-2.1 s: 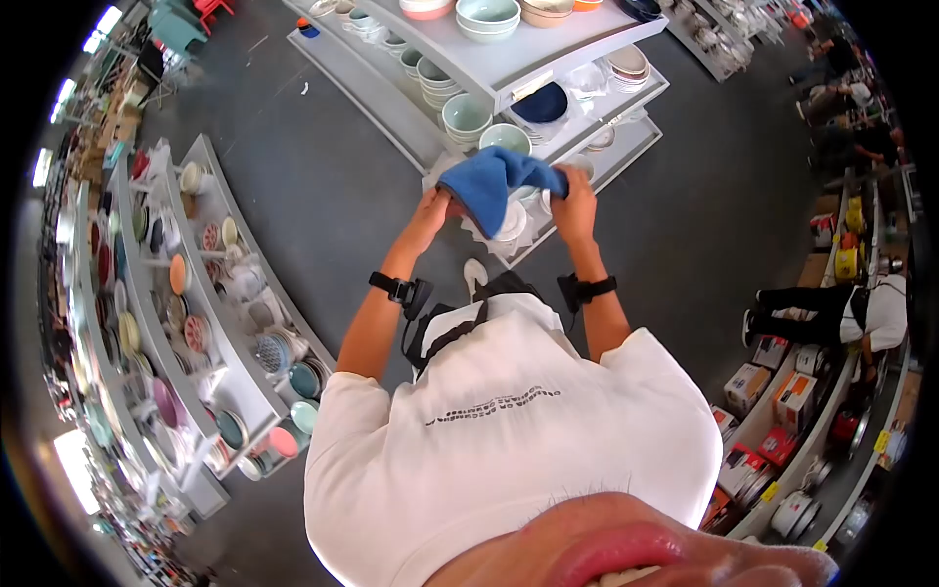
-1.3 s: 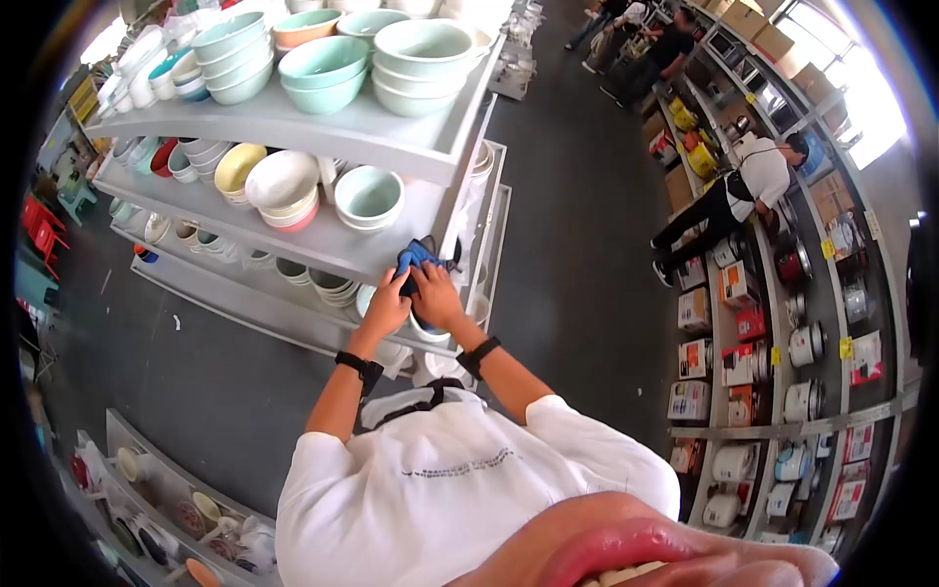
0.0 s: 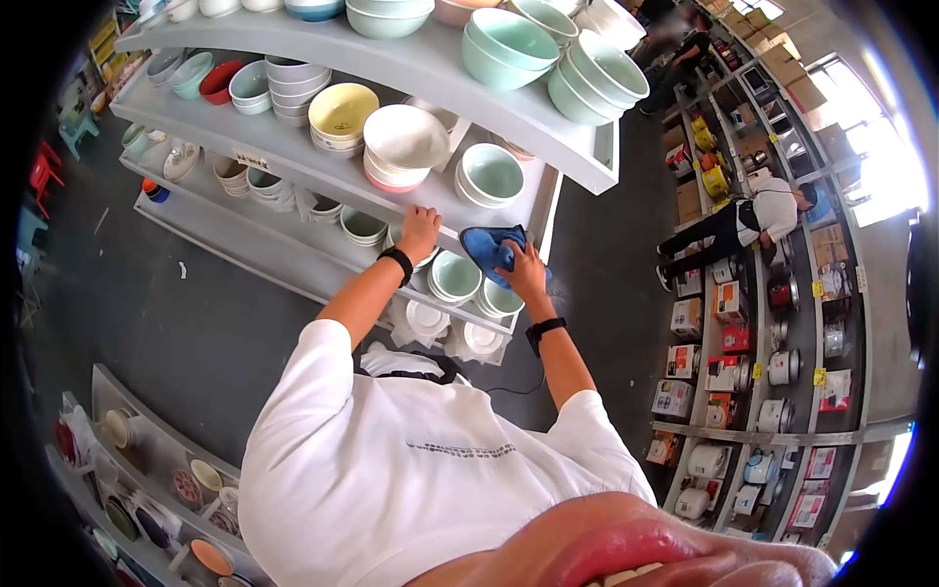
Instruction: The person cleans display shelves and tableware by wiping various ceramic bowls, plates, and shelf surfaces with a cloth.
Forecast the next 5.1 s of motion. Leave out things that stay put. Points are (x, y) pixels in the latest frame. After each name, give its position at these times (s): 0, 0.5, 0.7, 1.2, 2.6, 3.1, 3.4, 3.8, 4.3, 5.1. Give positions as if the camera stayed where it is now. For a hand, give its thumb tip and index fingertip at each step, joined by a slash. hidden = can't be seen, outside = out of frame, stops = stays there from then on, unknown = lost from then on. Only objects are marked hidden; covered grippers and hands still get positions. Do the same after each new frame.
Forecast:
blue cleaning cloth: (496, 248) (494, 247) (494, 247) (466, 232) (432, 226) (454, 245) (391, 218) (437, 239) (498, 246) (500, 218)
left hand: (428, 235)/(433, 222) (426, 237)/(434, 221) (441, 260)/(457, 209) (465, 265)/(486, 226) (409, 232)/(419, 211) (436, 243)/(450, 226) (371, 216)/(385, 196) (414, 237)/(428, 208) (479, 260)/(481, 233) (484, 201)/(486, 194)
right hand: (498, 270)/(506, 241) (501, 271)/(498, 244) (504, 268)/(496, 243) (471, 267)/(480, 232) (446, 257)/(452, 237) (476, 272)/(482, 254) (403, 246)/(409, 216) (461, 241)/(468, 228) (496, 230)/(508, 223) (523, 188)/(524, 181)

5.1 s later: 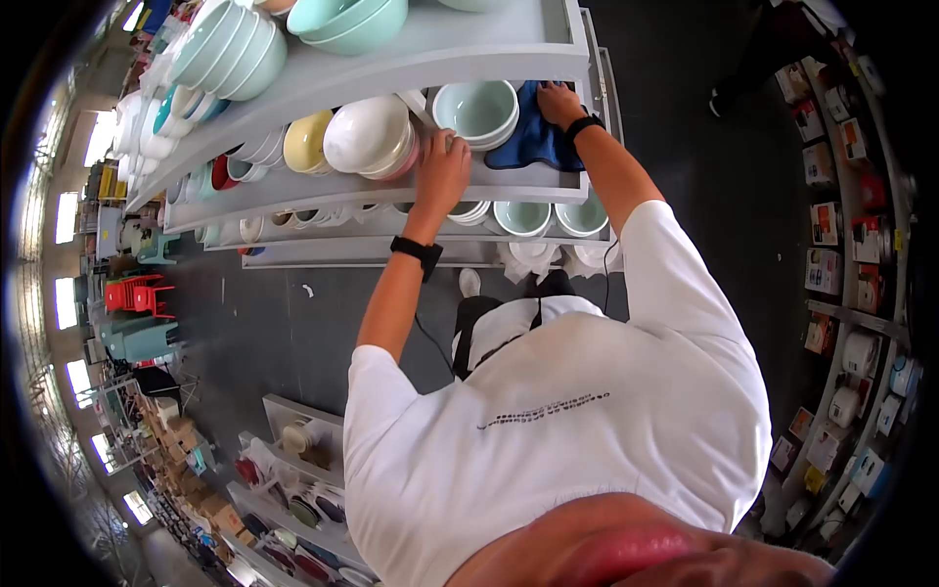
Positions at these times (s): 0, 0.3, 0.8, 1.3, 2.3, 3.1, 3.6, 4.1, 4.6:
blue cleaning cloth: (534, 136) (534, 150) (460, 182) (446, 186) (365, 211) (328, 199) (374, 214) (355, 200) (370, 203)
left hand: (468, 152)/(464, 145) (464, 157)/(462, 148) (444, 218)/(449, 184) (440, 209)/(444, 182) (365, 241)/(359, 211) (325, 216)/(325, 199) (361, 250)/(366, 219) (327, 209)/(335, 215) (334, 207)/(338, 208)
right hand: (540, 93)/(540, 83) (547, 115)/(545, 114) (484, 204)/(483, 189) (458, 224)/(448, 193) (387, 230)/(367, 208) (339, 218)/(328, 206) (381, 228)/(370, 202) (371, 213)/(357, 202) (387, 222)/(374, 208)

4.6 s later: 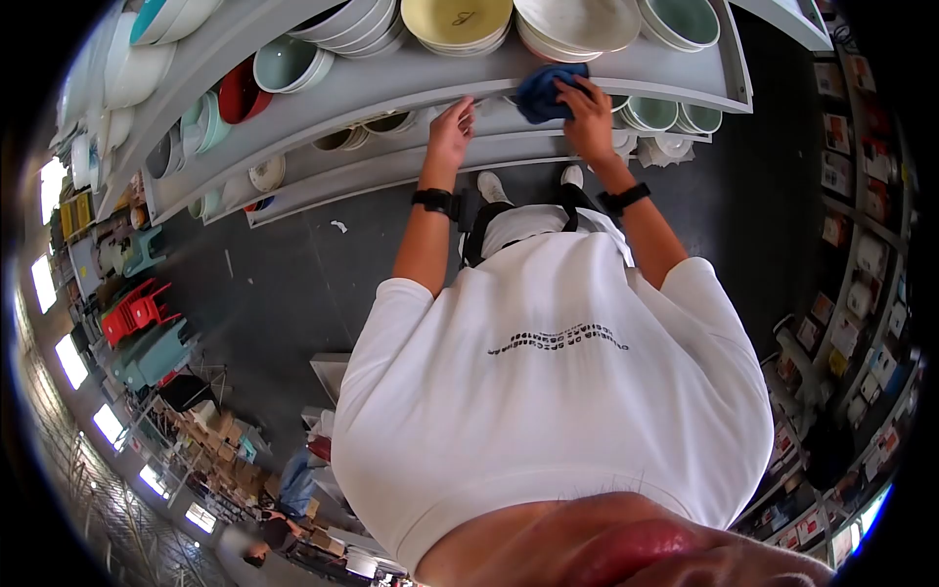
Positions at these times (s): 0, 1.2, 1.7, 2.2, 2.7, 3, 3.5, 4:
blue cleaning cloth: (549, 92) (612, 93) (519, 95) (418, 110) (501, 94) (423, 104) (580, 99) (666, 100)
left hand: (468, 100)/(469, 102) (452, 129)/(453, 135) (407, 228)/(408, 237) (443, 141)/(432, 110) (506, 112)/(516, 76) (430, 110)/(425, 83) (585, 117)/(589, 82) (636, 117)/(668, 94)
right hand: (574, 116)/(562, 99) (639, 113)/(635, 94) (550, 108)/(539, 87) (458, 118)/(440, 105) (533, 116)/(521, 97) (454, 131)/(434, 109) (615, 149)/(607, 133) (675, 112)/(685, 76)

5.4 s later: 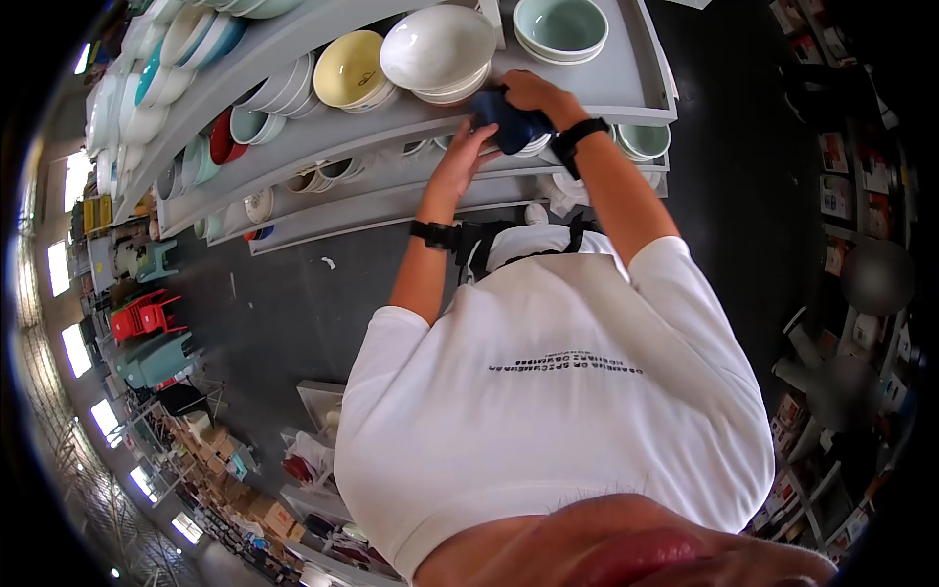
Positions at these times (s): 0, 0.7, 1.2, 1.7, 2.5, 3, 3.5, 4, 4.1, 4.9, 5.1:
blue cleaning cloth: (509, 117) (506, 118) (528, 119) (589, 90) outside outside (433, 1) outside (428, 4) (270, 82) (313, 52)
left hand: (493, 127)/(483, 111) (508, 148)/(485, 120) (520, 146)/(506, 114) (564, 147)/(581, 75) (239, 89)/(226, 63) (257, 83)/(236, 60) (267, 78)/(238, 58) (267, 79)/(238, 56) (255, 90)/(229, 68) (200, 151)/(172, 130) (201, 154)/(174, 126)
right hand: (509, 89)/(498, 83) (525, 149)/(518, 99) (546, 141)/(541, 98) (606, 108)/(635, 44) outside outside outside outside outside (253, 76)/(263, 39) (289, 52)/(305, 5)

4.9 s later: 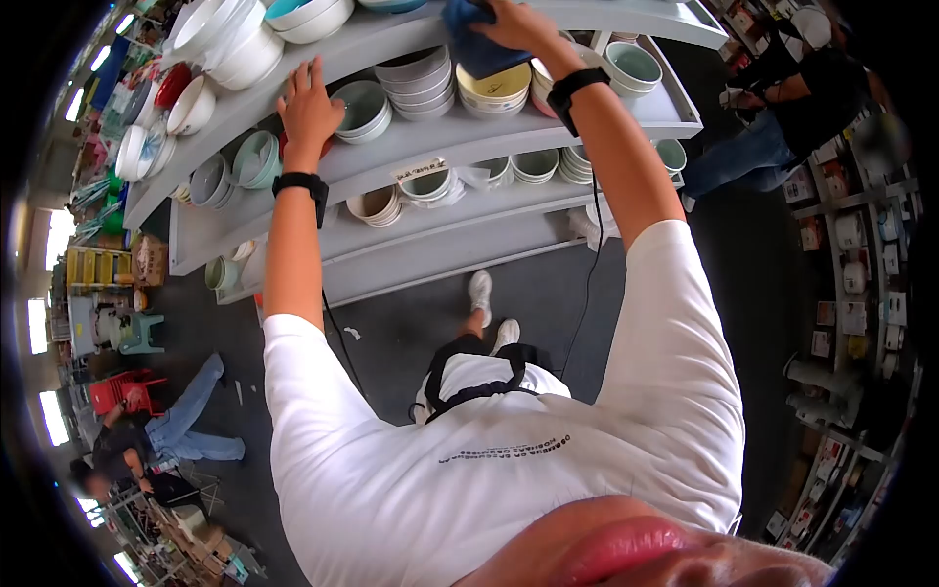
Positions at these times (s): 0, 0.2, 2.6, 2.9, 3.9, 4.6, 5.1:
blue cleaning cloth: (483, 37) (516, 31) (266, 130) (312, 135) (458, 164) (477, 156) (525, 147)
left hand: (333, 98)/(316, 56) (335, 101)/(318, 56) (257, 122)/(249, 124) (247, 131)/(235, 120) (382, 168)/(379, 160) (399, 150)/(393, 156) (397, 152)/(391, 156)
right hand: (479, 22)/(487, 2) (503, 22)/outside (267, 106)/(268, 77) (336, 82)/(348, 51) (463, 161)/(470, 138) (474, 155)/(487, 134) (524, 138)/(533, 130)

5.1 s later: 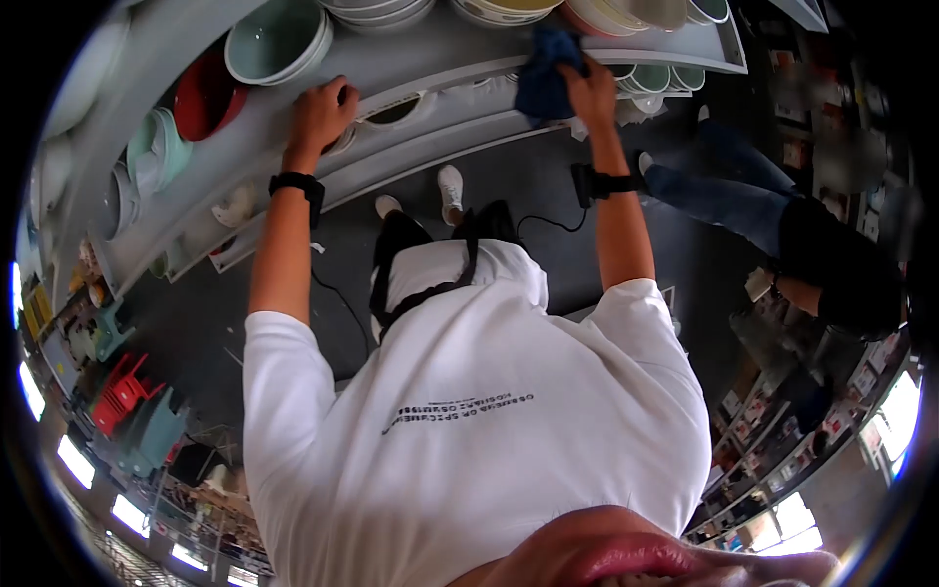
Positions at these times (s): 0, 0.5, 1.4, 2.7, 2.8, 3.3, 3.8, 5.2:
blue cleaning cloth: (549, 76) (499, 93) (518, 87) (592, 82) (562, 88) (502, 93) (382, 117) (248, 166)
left hand: (353, 88)/(343, 92) (350, 87)/(341, 89) (348, 87)/(339, 89) (347, 90)/(340, 92) (347, 89)/(339, 91) (349, 90)/(342, 93) (374, 164)/(347, 96) (240, 177)/(235, 162)
right hand: (551, 66)/(560, 51) (516, 93)/(521, 53) (536, 96)/(527, 54) (591, 77)/(600, 43) (561, 80)/(569, 43) (497, 83)/(505, 54) (393, 96)/(403, 89) (328, 130)/(323, 115)

